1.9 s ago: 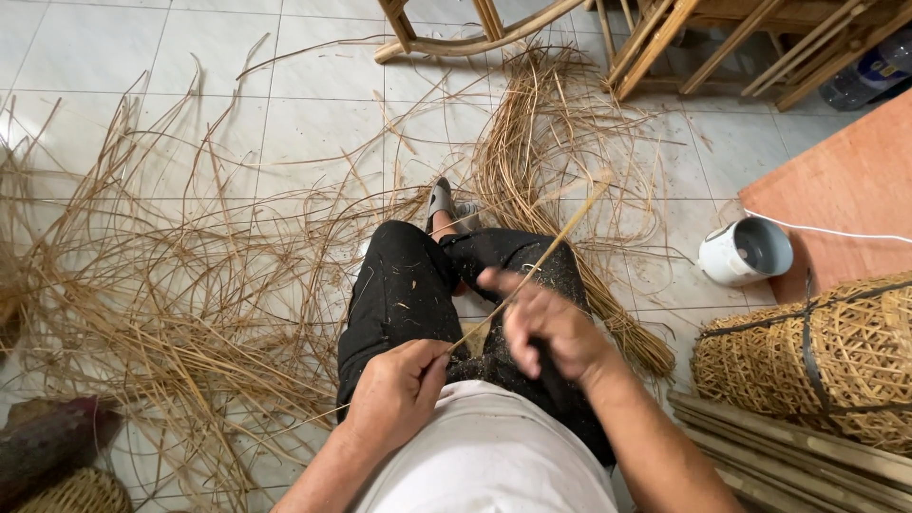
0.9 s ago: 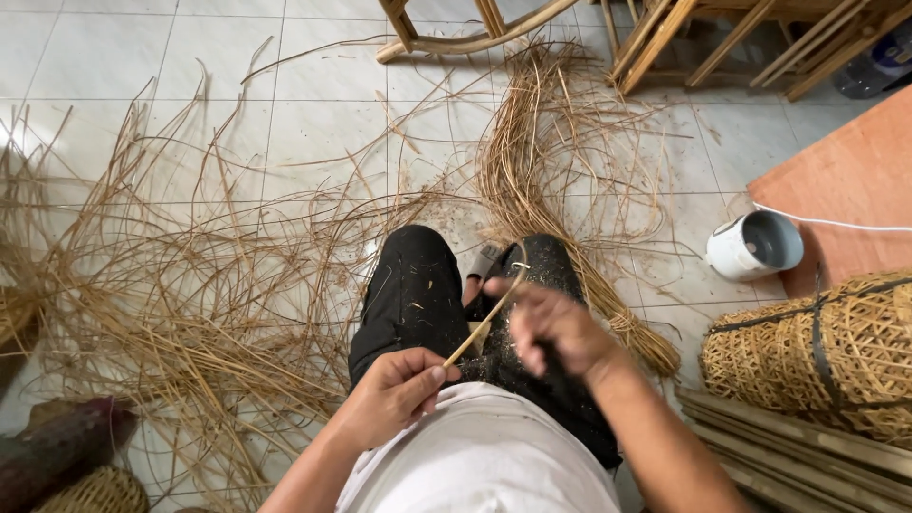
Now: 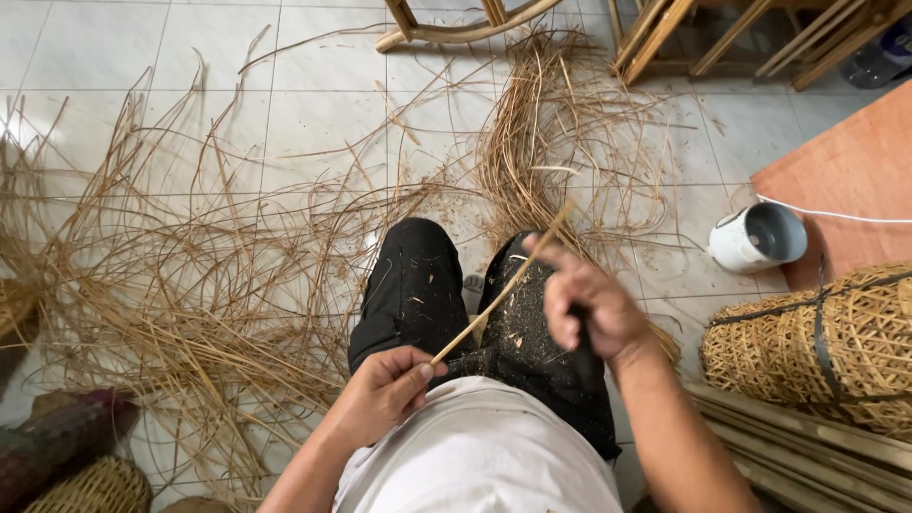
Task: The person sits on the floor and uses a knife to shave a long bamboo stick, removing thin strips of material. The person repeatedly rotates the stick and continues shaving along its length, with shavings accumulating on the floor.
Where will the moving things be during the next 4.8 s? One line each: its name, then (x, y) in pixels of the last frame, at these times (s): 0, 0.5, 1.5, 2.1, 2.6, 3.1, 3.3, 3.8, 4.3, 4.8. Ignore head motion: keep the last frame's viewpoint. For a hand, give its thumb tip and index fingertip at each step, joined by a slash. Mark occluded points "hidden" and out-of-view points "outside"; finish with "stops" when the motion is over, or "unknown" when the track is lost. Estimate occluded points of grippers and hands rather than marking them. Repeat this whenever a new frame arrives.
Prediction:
dark-bladed knife with black handle: (576, 308) (478, 343) (498, 305) (547, 340) (471, 324) (460, 323) (457, 315) (455, 314) (456, 317) (455, 331)
long thin bamboo stick: (510, 285) (530, 297) (539, 284) (513, 286) (519, 280) (523, 283) (517, 275) (515, 279) (517, 279) (529, 285)
left hand: (431, 364)/(446, 376) (457, 352)/(470, 357) (477, 347)/(489, 336) (470, 339)/(485, 343) (471, 339)/(488, 346) (488, 349)/(505, 342) (479, 342)/(485, 350) (476, 345)/(491, 339) (469, 340)/(477, 342) (480, 360)/(504, 342)
right hand: (563, 290)/(525, 248) (498, 354)/(464, 312) (514, 337)/(480, 292) (521, 322)/(498, 271) (487, 357)/(463, 298) (478, 354)/(461, 296) (473, 348)/(466, 286) (471, 354)/(470, 278) (467, 348)/(474, 322) (475, 363)/(460, 291)

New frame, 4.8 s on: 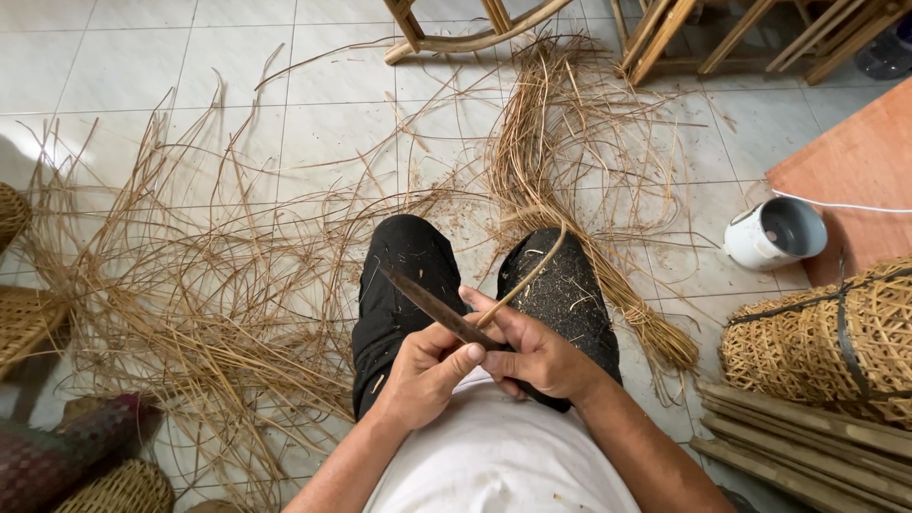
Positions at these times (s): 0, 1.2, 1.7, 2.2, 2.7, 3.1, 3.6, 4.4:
dark-bladed knife with black handle: (459, 326) (455, 332) (454, 328) (455, 327) (449, 320) (446, 328) (434, 339) (440, 326)
left hand: (481, 350)/(506, 333) (465, 336)/(477, 341) (458, 336)/(483, 329) (468, 349)/(498, 339) (473, 346)/(493, 338) (468, 356)/(496, 334) (467, 361)/(492, 342) (460, 345)/(466, 362)
right hand: (479, 356)/(464, 288) (484, 362)/(451, 308) (474, 358)/(455, 293) (477, 359)/(465, 282) (470, 355)/(476, 274) (473, 361)/(472, 282) (462, 366)/(468, 281) (468, 354)/(479, 343)

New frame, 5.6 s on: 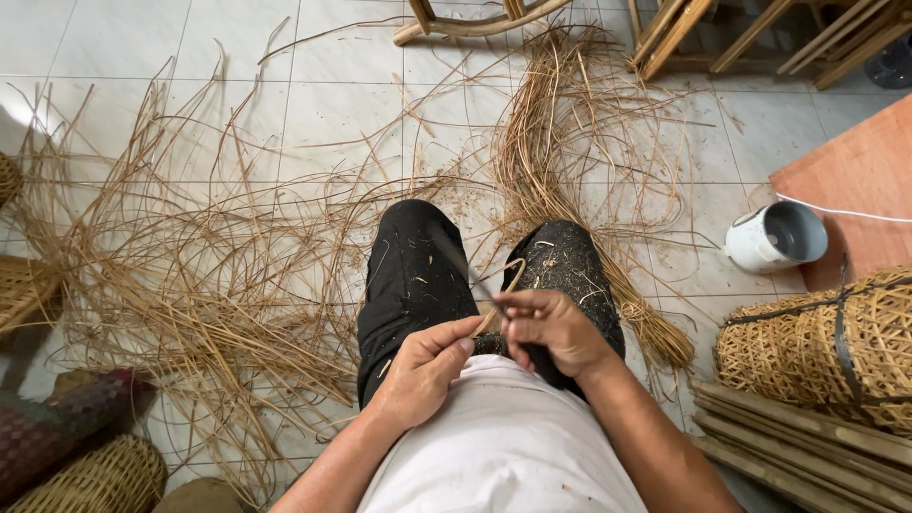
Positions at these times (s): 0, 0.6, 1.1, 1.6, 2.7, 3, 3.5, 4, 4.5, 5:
dark-bladed knife with black handle: (487, 296) (472, 322) (550, 346) (575, 259) (568, 305) (555, 334) (559, 303) (465, 321) (557, 326) (480, 302)
long thin bamboo stick: (512, 285) (531, 269) (535, 267) (520, 262) (541, 252) (554, 237) (550, 242) (563, 236) (575, 201) (573, 228)
left hand: (467, 343)/(486, 324) (473, 335)/(485, 327) (468, 339)/(471, 349) (457, 332)/(461, 342) (467, 327)/(467, 331) (475, 326)/(475, 339) (460, 333)/(463, 344) (471, 327)/(481, 336) (468, 329)/(478, 337) (473, 331)/(476, 330)
right hand: (517, 325)/(501, 293) (496, 355)/(469, 306) (522, 326)/(495, 287) (565, 269)/(541, 232) (541, 298)/(519, 256) (525, 316)/(502, 279) (544, 295)/(516, 256) (495, 351)/(463, 303) (531, 307)/(503, 261) (504, 335)/(476, 290)

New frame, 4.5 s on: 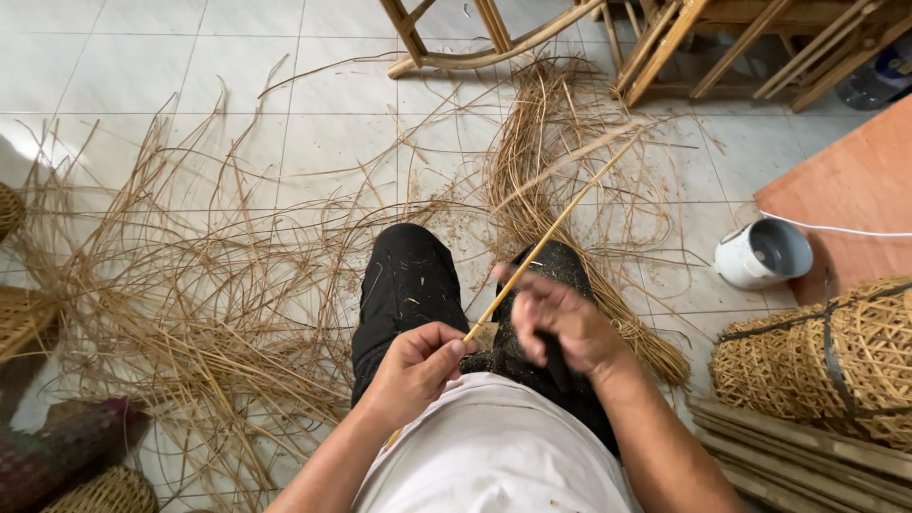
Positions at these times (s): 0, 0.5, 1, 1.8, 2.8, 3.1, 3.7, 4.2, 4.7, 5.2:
dark-bladed knife with black handle: (547, 339) (473, 318) (467, 322) (462, 297) (463, 306) (451, 330) (453, 311) (455, 308) (554, 339) (511, 270)
long thin bamboo stick: (560, 219) (559, 244) (577, 234) (550, 228) (544, 246) (538, 258) (574, 214) (553, 225) (534, 237) (573, 189)
left hand: (462, 345)/(472, 353) (467, 346)/(469, 345) (482, 351)/(497, 338) (481, 337)/(488, 333) (470, 347)/(489, 331) (481, 355)/(499, 340) (482, 336)/(492, 331) (486, 331)/(496, 337) (464, 345)/(477, 337) (480, 348)/(495, 343)
right hand: (521, 320)/(493, 278) (496, 349)/(468, 306) (492, 354)/(463, 312) (488, 340)/(483, 282) (493, 350)/(500, 275) (482, 360)/(481, 287) (481, 353)/(481, 286) (486, 344)/(485, 277) (531, 310)/(511, 275) (495, 325)/(498, 315)

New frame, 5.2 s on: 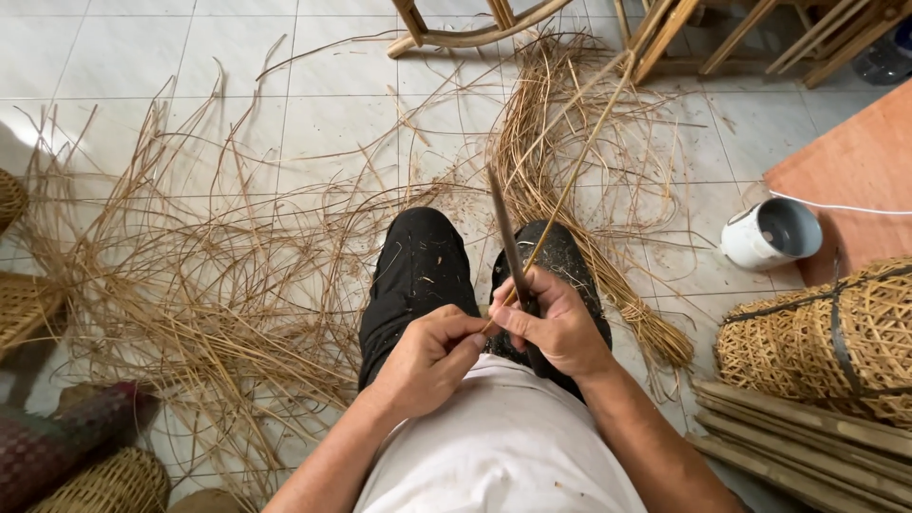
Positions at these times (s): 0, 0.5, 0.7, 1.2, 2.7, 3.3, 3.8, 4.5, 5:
dark-bladed knife with black handle: (512, 256) (526, 263) (505, 265) (543, 312) (556, 331) (567, 300) (526, 341) (547, 269) (544, 302)
long thin bamboo stick: (576, 171) (589, 184) (570, 181) (586, 205) (591, 199) (581, 191) (619, 212) (630, 211) (626, 182)
left hand: (480, 336)/(495, 330) (488, 316)/(491, 313) (435, 269)/(442, 276) (453, 336)/(460, 339) (464, 334)/(462, 345) (461, 338)/(462, 348) (453, 337)/(457, 345) (447, 346)/(461, 340) (480, 338)/(489, 329)
right hand: (495, 313)/(498, 302) (493, 312)/(497, 301) (486, 328)/(489, 312) (521, 284)/(510, 256) (527, 312)/(501, 264) (536, 291)/(510, 255) (509, 320)/(477, 285) (555, 277)/(517, 269) (531, 275)/(496, 265)

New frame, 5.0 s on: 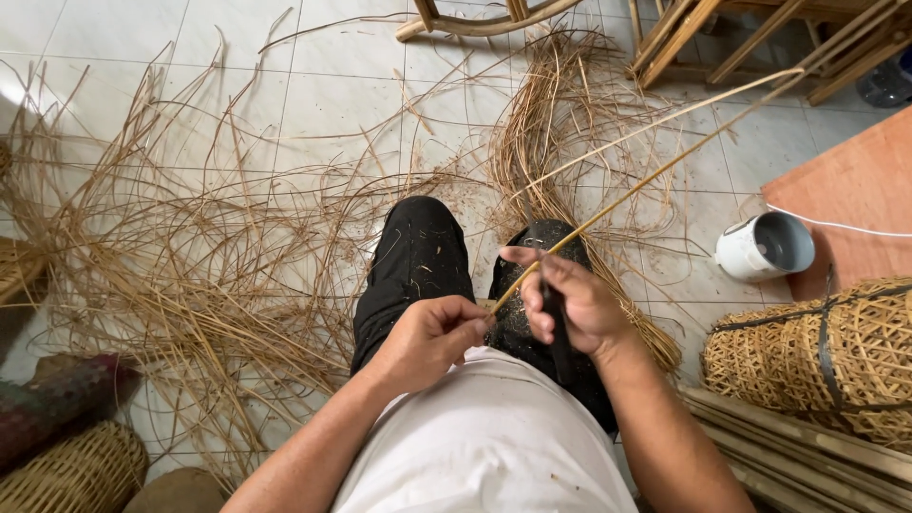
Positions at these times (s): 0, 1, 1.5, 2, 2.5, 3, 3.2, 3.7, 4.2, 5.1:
dark-bladed knife with black handle: (550, 296) (455, 296) (453, 293) (473, 288) (531, 328) (472, 306) (554, 314) (572, 297) (567, 306) (469, 309)
long thin bamboo stick: (644, 181) (655, 193) (630, 157) (636, 188) (610, 228) (596, 202) (605, 151) (669, 171) (662, 211) (590, 271)
left hand: (483, 329)/(492, 321) (505, 319)/(511, 320) (480, 320)/(484, 328) (472, 317)/(475, 316) (470, 312)/(476, 307) (468, 303)/(479, 305) (469, 307)/(482, 307) (440, 334)/(444, 339) (448, 330)/(453, 340) (463, 331)/(467, 339)
right hand: (539, 269)/(504, 257) (490, 333)/(476, 285) (479, 328)/(465, 309) (492, 328)/(472, 278) (511, 304)/(478, 267) (503, 310)/(474, 276) (532, 279)/(505, 249) (559, 267)/(530, 240) (543, 279)/(515, 242) (505, 320)/(472, 289)

